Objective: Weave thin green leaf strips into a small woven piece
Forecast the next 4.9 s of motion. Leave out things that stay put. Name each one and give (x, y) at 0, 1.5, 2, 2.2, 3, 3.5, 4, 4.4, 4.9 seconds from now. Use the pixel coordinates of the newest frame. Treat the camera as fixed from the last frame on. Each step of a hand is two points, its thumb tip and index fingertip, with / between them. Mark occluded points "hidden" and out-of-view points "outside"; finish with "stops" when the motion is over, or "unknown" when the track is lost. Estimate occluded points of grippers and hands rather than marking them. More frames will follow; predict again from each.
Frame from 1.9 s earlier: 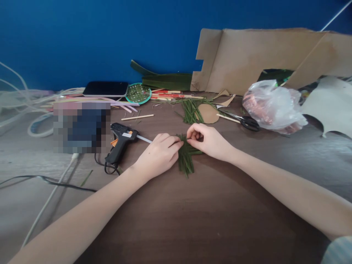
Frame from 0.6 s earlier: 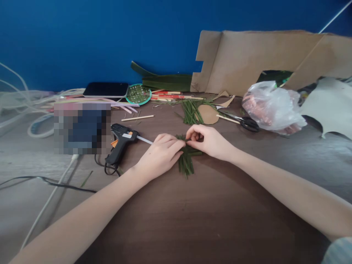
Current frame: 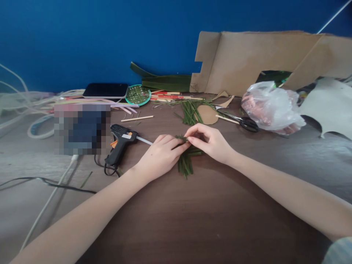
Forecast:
left hand: (181, 151)/(189, 146) (180, 150)/(187, 143) (180, 151)/(185, 143) (180, 151)/(185, 143) (180, 151)/(185, 148) (179, 151)/(183, 146) (180, 150)/(183, 151) (181, 151)/(188, 148) (181, 151)/(186, 147)
right hand: (189, 139)/(187, 138) (190, 146)/(189, 141) (191, 146)/(191, 139) (193, 146)/(191, 138) (188, 138)/(190, 141) (190, 141)/(191, 143) (192, 140)/(188, 141) (192, 139)/(188, 142) (195, 141)/(190, 144)

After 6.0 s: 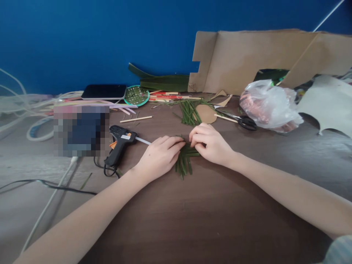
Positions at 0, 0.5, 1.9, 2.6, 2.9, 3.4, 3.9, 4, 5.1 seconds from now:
left hand: (179, 151)/(184, 144) (177, 149)/(183, 141) (176, 149)/(176, 142) (176, 149)/(176, 142) (176, 149)/(176, 143) (172, 149)/(176, 144) stops
right hand: (197, 141)/(195, 150) (197, 143)/(188, 141) (187, 148)/(186, 143) (189, 155)/(185, 140) (187, 155)/(184, 141) (188, 149)/(185, 144) stops

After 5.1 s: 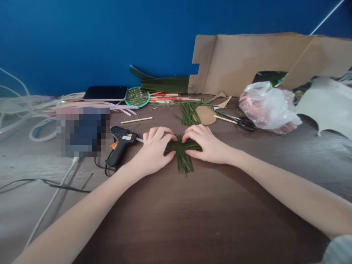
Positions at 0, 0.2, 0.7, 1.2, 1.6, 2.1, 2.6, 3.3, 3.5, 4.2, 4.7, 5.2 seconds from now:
left hand: (172, 150)/(175, 143) (172, 150)/(175, 143) (173, 150)/(172, 142) (173, 150)/(172, 144) (174, 151)/(171, 145) (174, 150)/(172, 145) (173, 151)/(171, 145) (173, 151)/(172, 144) (173, 150)/(174, 142) (173, 150)/(175, 143) (174, 142)/(178, 142) (179, 161)/(183, 155)
right hand: (186, 152)/(184, 144) (186, 151)/(184, 144) (187, 152)/(184, 144) (186, 152)/(184, 143) (187, 152)/(186, 144) (187, 152)/(187, 145) (187, 152)/(187, 144) (187, 151)/(183, 142) (187, 152)/(184, 142) (187, 151)/(185, 143) (202, 130)/(193, 128) (191, 134)/(184, 130)

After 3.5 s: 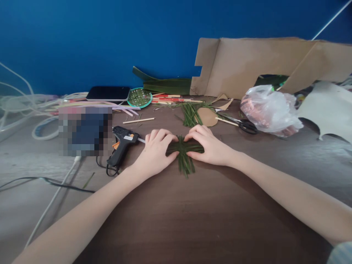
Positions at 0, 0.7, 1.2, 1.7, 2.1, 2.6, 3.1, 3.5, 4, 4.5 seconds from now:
thin green leaf strip: hidden hidden hidden hidden hidden hidden hidden hidden (177, 128) (184, 129)
left hand: (174, 151)/(176, 143) (174, 151)/(176, 144) (175, 143)/(180, 143) (180, 162)/(184, 156) (176, 157)/(187, 163) (161, 136)/(168, 134) (161, 133)/(168, 133) (164, 121)/(166, 122) (162, 122)/(163, 126) (167, 136)/(169, 139)
right hand: (188, 153)/(185, 143) (188, 153)/(186, 144) (203, 132)/(195, 130) (193, 135)/(185, 131) (197, 133)/(188, 124) (202, 129)/(196, 111) (200, 131)/(192, 116) (198, 134)/(188, 124) (198, 135)/(188, 122) (204, 129)/(196, 122)

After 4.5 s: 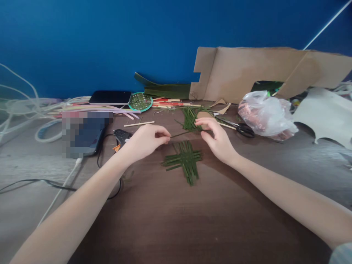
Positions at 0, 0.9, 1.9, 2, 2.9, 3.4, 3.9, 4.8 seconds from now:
thin green leaf strip: (184, 133) (186, 141) (182, 142) (182, 142) (182, 151) (182, 152) (186, 134) (187, 128)
left hand: (167, 139)/(169, 142) (178, 158)/(173, 151) (183, 166)/(179, 154) (183, 165)/(179, 153) (180, 163)/(177, 161) (181, 163)/(178, 162) (171, 149)/(171, 151) (177, 156)/(175, 143)
right hand: (203, 132)/(195, 126) (198, 139)/(195, 141) (194, 147)/(194, 151) (195, 146)/(195, 151) (194, 151)/(192, 157) (192, 151)/(193, 156) (196, 139)/(196, 144) (197, 133)/(194, 138)

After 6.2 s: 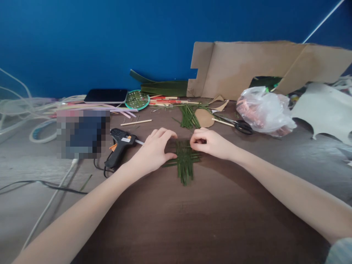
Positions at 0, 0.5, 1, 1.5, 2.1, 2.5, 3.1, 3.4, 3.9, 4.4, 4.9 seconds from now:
thin green leaf strip: (191, 138) hidden hidden hidden hidden hidden hidden hidden (187, 142) stops
left hand: (174, 154)/(175, 141) (174, 155)/(176, 144) (175, 156)/(177, 149) (175, 156)/(177, 150) (180, 159)/(177, 152) (181, 158)/(179, 152) (180, 157)/(181, 153) (177, 156)/(180, 154) (178, 157)/(178, 160) (178, 155)/(186, 151) (179, 153)/(184, 151)
right hand: (192, 145)/(195, 149) (187, 147)/(197, 149) (188, 148)/(198, 149) (187, 152)/(197, 152) (186, 147)/(195, 148) (186, 148)/(195, 148) (187, 149)/(195, 149) (187, 148)/(196, 149) (187, 142)/(190, 141) (190, 139)/(183, 137) (190, 138)/(183, 138)

